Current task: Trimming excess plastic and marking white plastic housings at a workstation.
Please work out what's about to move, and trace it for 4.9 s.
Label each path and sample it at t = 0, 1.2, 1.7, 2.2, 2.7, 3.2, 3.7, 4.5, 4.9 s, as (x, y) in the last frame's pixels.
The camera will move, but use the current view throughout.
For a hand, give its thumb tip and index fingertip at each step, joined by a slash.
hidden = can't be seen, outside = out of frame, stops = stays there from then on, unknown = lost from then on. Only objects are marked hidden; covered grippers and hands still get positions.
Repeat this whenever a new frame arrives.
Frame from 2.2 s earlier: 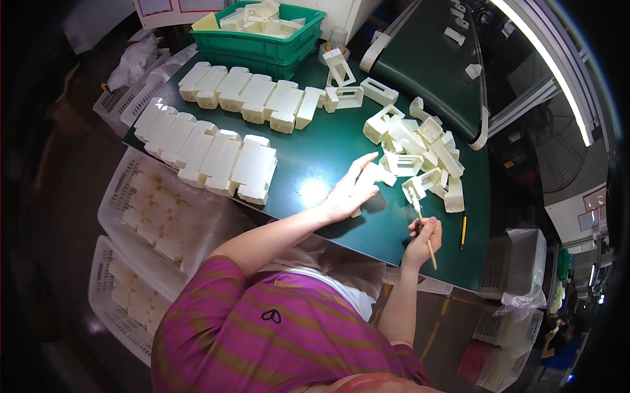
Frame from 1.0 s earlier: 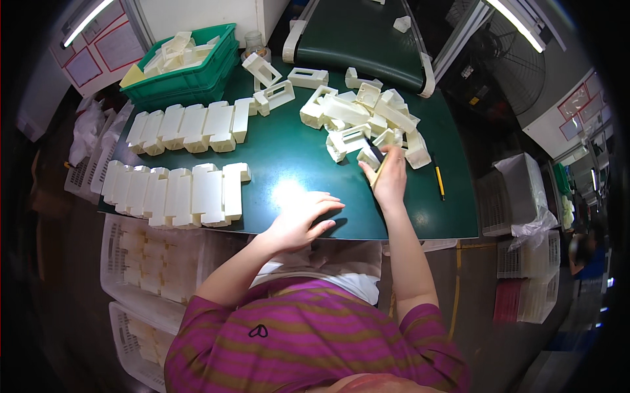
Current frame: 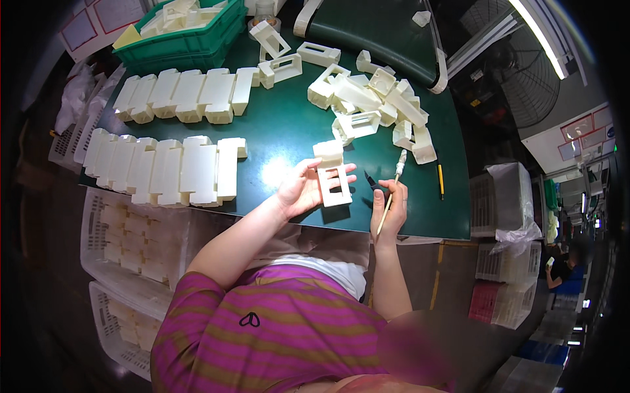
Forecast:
wooden swab stick with white tip: (392, 192) (408, 187) (388, 198) (381, 212) (394, 198) (396, 202) (396, 192) (381, 197) (381, 198)
black trimming knife: (374, 185) (402, 188) (389, 210) (378, 227) (414, 205) (399, 205) (392, 199) (371, 202) (370, 205)
white plastic housing: (333, 175) (344, 181) (338, 177) (342, 175) (341, 186) (345, 182) (324, 168) (308, 135) (262, 105)
left hand: (320, 156)/(344, 156) (344, 192)/(348, 165) (341, 191)/(339, 158) (345, 192)/(342, 159) (338, 200)/(347, 172) (347, 205)/(345, 164) (312, 152)/(329, 145) (300, 134)/(312, 113) (262, 125)/(273, 110)
right hand: (378, 188)/(384, 183) (407, 184)/(399, 176) (406, 194)/(387, 200) (408, 206)/(386, 212) (415, 180)/(405, 198) (412, 187)/(395, 198) (411, 188)/(395, 193) (387, 185)/(378, 196) (388, 186)/(377, 197)

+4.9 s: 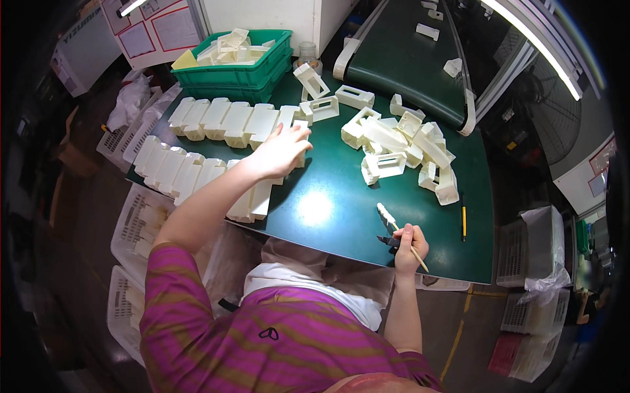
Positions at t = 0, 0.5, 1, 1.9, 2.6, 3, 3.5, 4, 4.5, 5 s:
wooden swab stick with white tip: (402, 236) (400, 236) (411, 233) (410, 221) (403, 212) (389, 220) (383, 223) (407, 220) (402, 219) (400, 228)
black trimming knife: (391, 242) (389, 239) (406, 241) (401, 208) (391, 205) (382, 234) (376, 244) (425, 234) (403, 227) (398, 238)
white plastic housing: (320, 109) (326, 110) (334, 195) (353, 202) (353, 206) (351, 199) (349, 195) (346, 198) (346, 185) (340, 182)
left hand: (298, 158)/(310, 146) (315, 122)/(311, 99) (324, 155)/(346, 159) (349, 183)/(365, 183) (354, 192)/(367, 187) (351, 192)/(362, 178) (350, 194)/(356, 172) (347, 199)/(356, 183) (352, 203)/(346, 172) (339, 183)/(337, 159)
right hand: (408, 224)/(398, 235) (408, 224)/(398, 235) (422, 226)/(409, 234) (407, 218)/(409, 211) (392, 213)/(398, 204) (397, 218)/(389, 211) (397, 219)/(383, 220) (431, 213)/(412, 220) (417, 207)/(402, 214) (413, 221)/(400, 228)

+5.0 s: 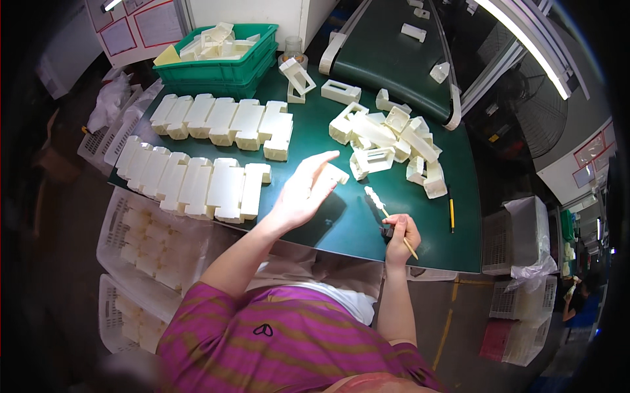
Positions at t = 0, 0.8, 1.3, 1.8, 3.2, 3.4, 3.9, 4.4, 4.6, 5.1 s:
wooden swab stick with white tip: (390, 221) (393, 222) (402, 213) (424, 220) (471, 214) (428, 239) (428, 260) (423, 258) stops
black trimming knife: (388, 231) (395, 232) (397, 223) (417, 237) (464, 221) (430, 249) (422, 252) (409, 249) stops
white plastic housing: (330, 178) (283, 190) (266, 201) stops
white plastic housing: (434, 180) (434, 180) (434, 180) (434, 180) (437, 214) (401, 253) (383, 239) (387, 251) stops
left hand: (329, 179)/(326, 155) (297, 225)/(316, 213) (346, 216)/(344, 181) unknown
right hand: (403, 215)/(390, 221) (408, 217)/(393, 224) (413, 214)/(400, 211) (438, 229)/(419, 219) (451, 213)/(455, 208) (416, 243)/(418, 238) (421, 260)/(425, 246) (412, 262)/(418, 248) stops

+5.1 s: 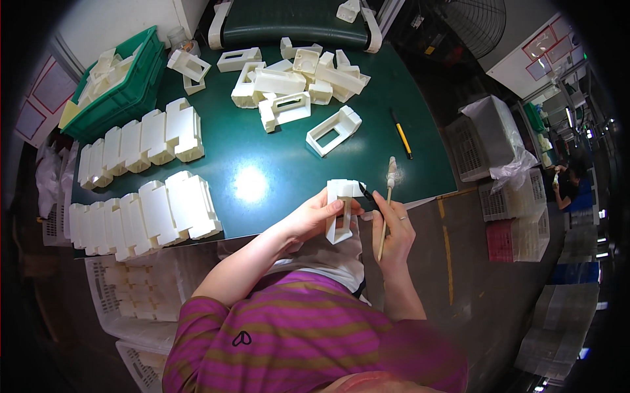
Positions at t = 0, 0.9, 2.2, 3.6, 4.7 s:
wooden swab stick with white tip: (387, 206) (365, 195) (359, 191) (373, 171) (375, 175)
black trimming knife: (369, 197) (371, 219) (374, 206) (357, 184) (362, 192)
white plastic housing: (341, 209) (318, 166) (327, 186) (301, 163) (301, 165)
left hand: (342, 200)/(355, 189) (315, 181)/(318, 157) (323, 188)/(330, 176) (282, 148)/(291, 135) (282, 148)/(289, 135)
right hand: (379, 213)/(380, 195) (384, 202)/(370, 205) (388, 182)/(370, 198) (371, 173)/(368, 175) (381, 182)/(372, 179)

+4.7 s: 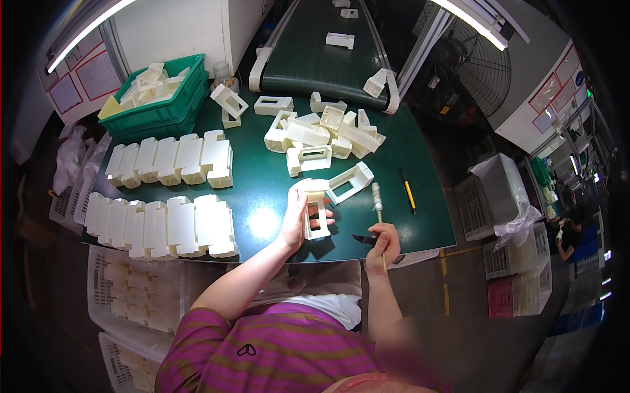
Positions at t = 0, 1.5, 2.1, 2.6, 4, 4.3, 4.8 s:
wooden swab stick with white tip: (380, 225) (365, 227) (320, 178) (308, 216) (276, 158) (352, 172) (356, 233)
black trimming knife: (366, 239) (373, 224) (315, 167) (304, 226) (268, 156) (329, 176) (327, 248)
white plastic housing: (315, 209) (330, 206) (274, 166) (271, 199) (248, 153) (242, 154) (242, 154)
white plastic housing: (349, 183) (349, 183) (349, 183) (349, 183) (349, 183) (356, 173) (304, 223)
left hand: (301, 191)/(309, 182) (305, 195)/(315, 178) (323, 255)/(320, 250) (268, 204)/(283, 189) (293, 216)/(306, 208) (295, 218)/(307, 211) (289, 201)/(317, 203)
right hand: (385, 231)/(377, 228) (345, 227)/(355, 226) (292, 177)/(303, 173) (302, 224)/(304, 221) (261, 156)/(266, 158) (319, 183)/(328, 178) (326, 250)/(324, 237)

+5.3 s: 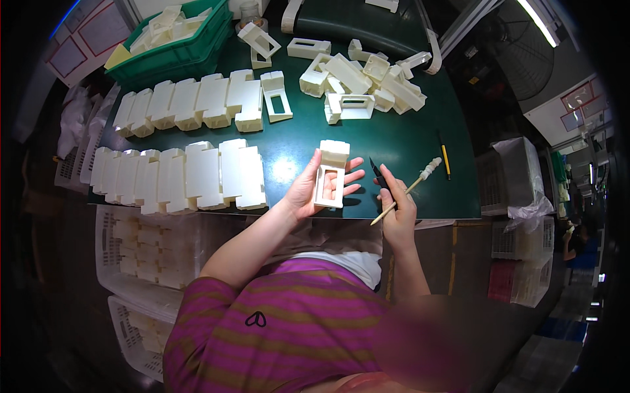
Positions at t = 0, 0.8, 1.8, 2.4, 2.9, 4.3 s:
wooden swab stick with white tip: (407, 191) (405, 186) (394, 161) (404, 214) (394, 201) (384, 174)
black trimming knife: (379, 175) (371, 172) (398, 167) (402, 225) (403, 218) (370, 176)
white plastic housing: (331, 174) (336, 184) (337, 185) (342, 168) (335, 188) (353, 168)
left hand: (313, 146)/(350, 153) (331, 165)/(345, 162) (336, 172)/(347, 164) (342, 176)/(342, 154) (327, 189)/(332, 167) (280, 116)/(280, 114)
right hand: (382, 190)/(382, 169) (378, 188)/(373, 169) (385, 163)/(385, 168) (421, 212)/(392, 222) (416, 198)/(387, 224) (356, 197)/(377, 171)

